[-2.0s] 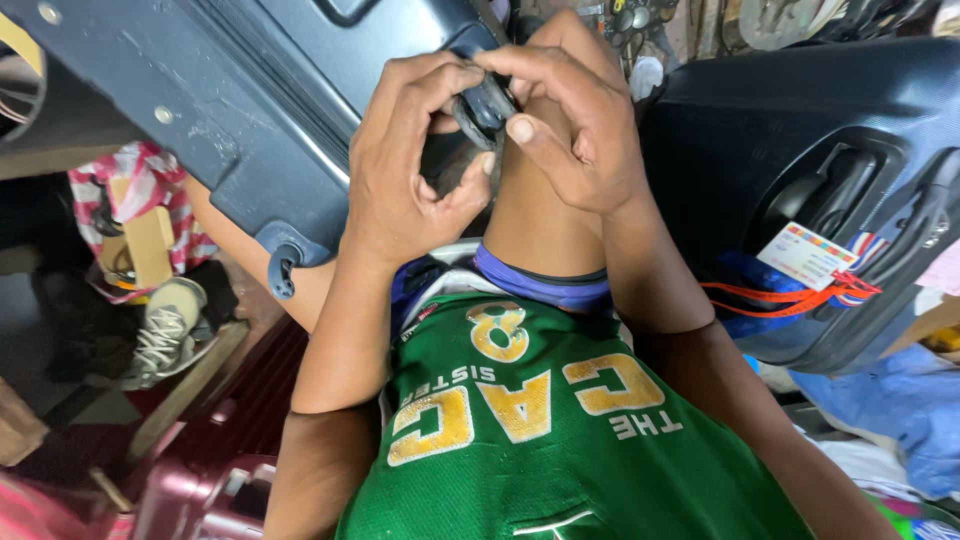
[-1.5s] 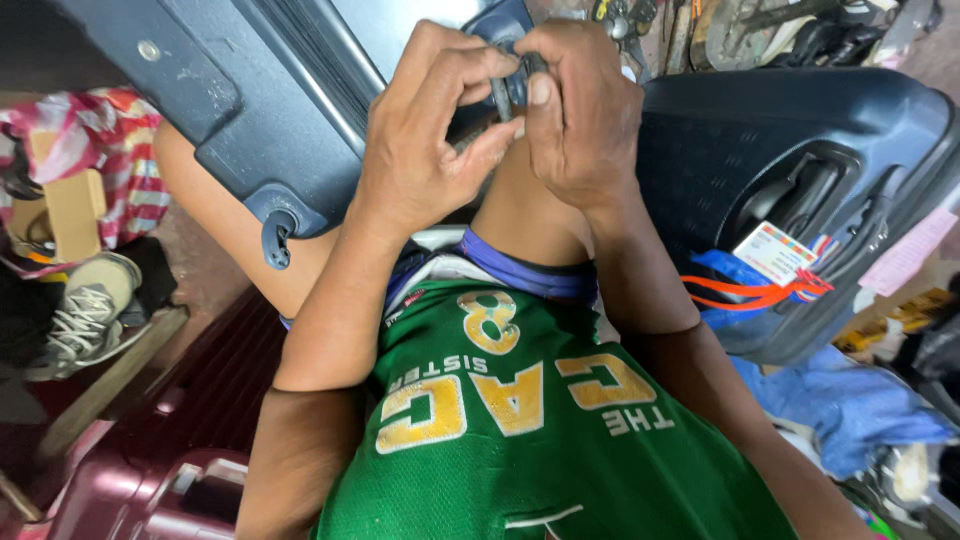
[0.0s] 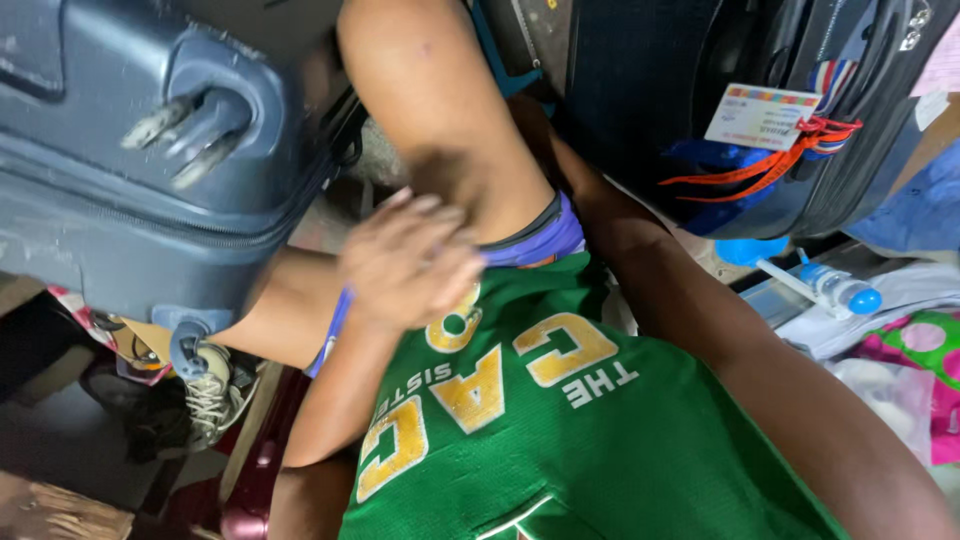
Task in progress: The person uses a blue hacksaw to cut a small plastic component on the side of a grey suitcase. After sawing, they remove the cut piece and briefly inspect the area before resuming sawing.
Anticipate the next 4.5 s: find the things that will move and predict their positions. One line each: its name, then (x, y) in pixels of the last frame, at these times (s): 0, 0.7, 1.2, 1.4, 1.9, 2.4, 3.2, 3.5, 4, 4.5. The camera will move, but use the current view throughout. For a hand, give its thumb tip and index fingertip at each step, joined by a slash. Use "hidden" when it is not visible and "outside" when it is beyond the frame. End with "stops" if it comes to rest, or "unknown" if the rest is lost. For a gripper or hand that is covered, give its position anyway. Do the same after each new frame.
small white rag: outside outside outside outside outside outside outside (419, 207) (419, 230) hidden
left hand: (474, 242)/(463, 219) (432, 175)/(397, 127) (396, 170)/(368, 128) (404, 200)/(373, 146) (398, 205)/(373, 169) (400, 208)/(380, 179) (433, 223)/(392, 127) (414, 206)/(482, 113) (300, 227)/(374, 142) (323, 284)/(346, 272)
right hand: (519, 124)/(525, 122) outside outside outside outside outside (528, 97)/(522, 66) (442, 282)/(457, 246) (434, 260)/(431, 244) (500, 11)/(513, 15)

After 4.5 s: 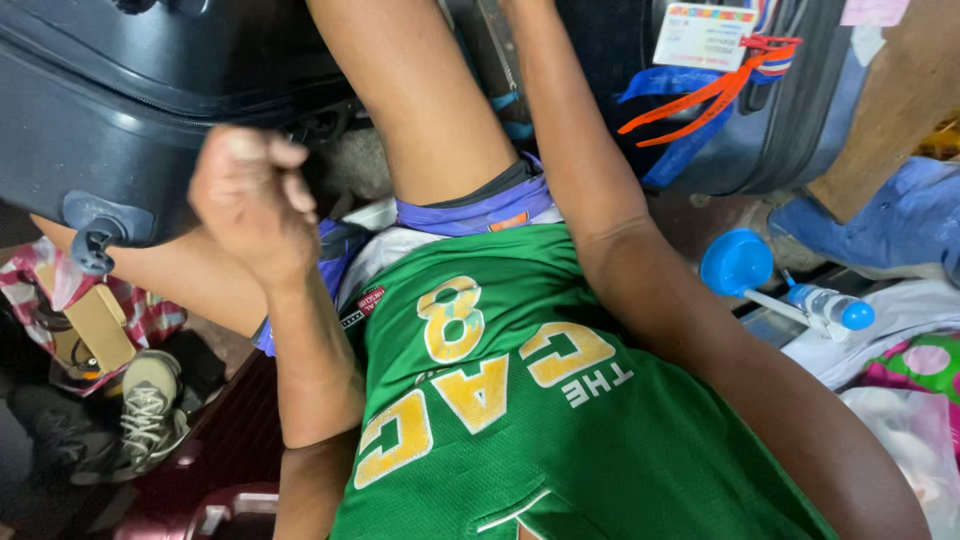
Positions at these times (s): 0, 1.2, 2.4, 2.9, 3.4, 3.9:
blue hacksaw: (495, 60) (495, 60) (479, 13) outside (403, 26) (429, 18)
grey hard-shell wheeled suitcase: (150, 98) (150, 98) (54, 91) (53, 137) (90, 141) (123, 144)
left hand: (241, 140)/(276, 151) outside outside outside unknown
right hand: outside (480, 94)/(491, 101) (488, 71)/(502, 89) (526, 73)/(520, 74) (444, 130)/(465, 138) (460, 111)/(485, 120)

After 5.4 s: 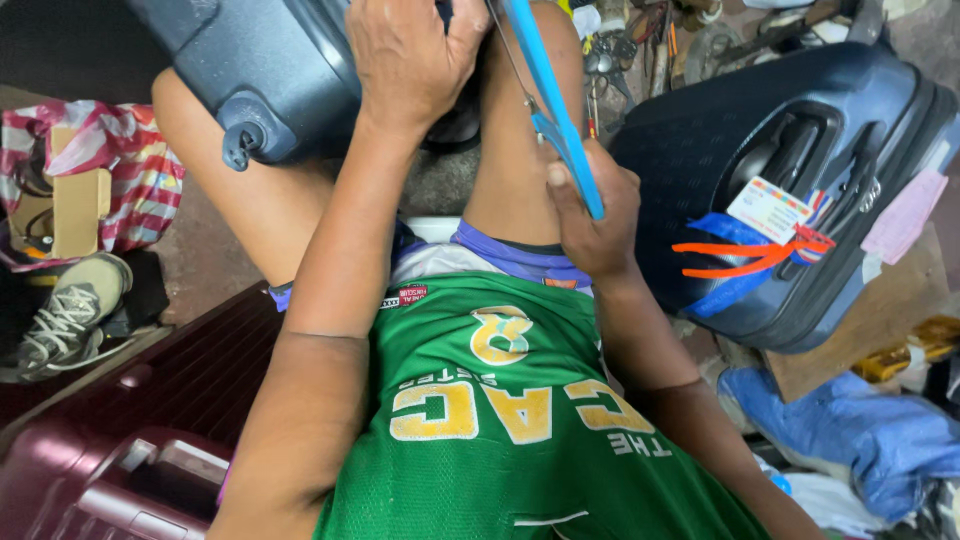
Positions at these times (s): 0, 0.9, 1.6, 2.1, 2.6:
blue hacksaw: (543, 83) (522, 44) outside (540, 91) (548, 22)
grey hard-shell wheeled suitcase: (270, 60) (257, 47) outside outside (285, 9)
right hand: (553, 165)/(552, 156) (519, 50)/(525, 68) (481, 88)/(490, 107) (535, 176)/(537, 197) (527, 16)/(522, 71)

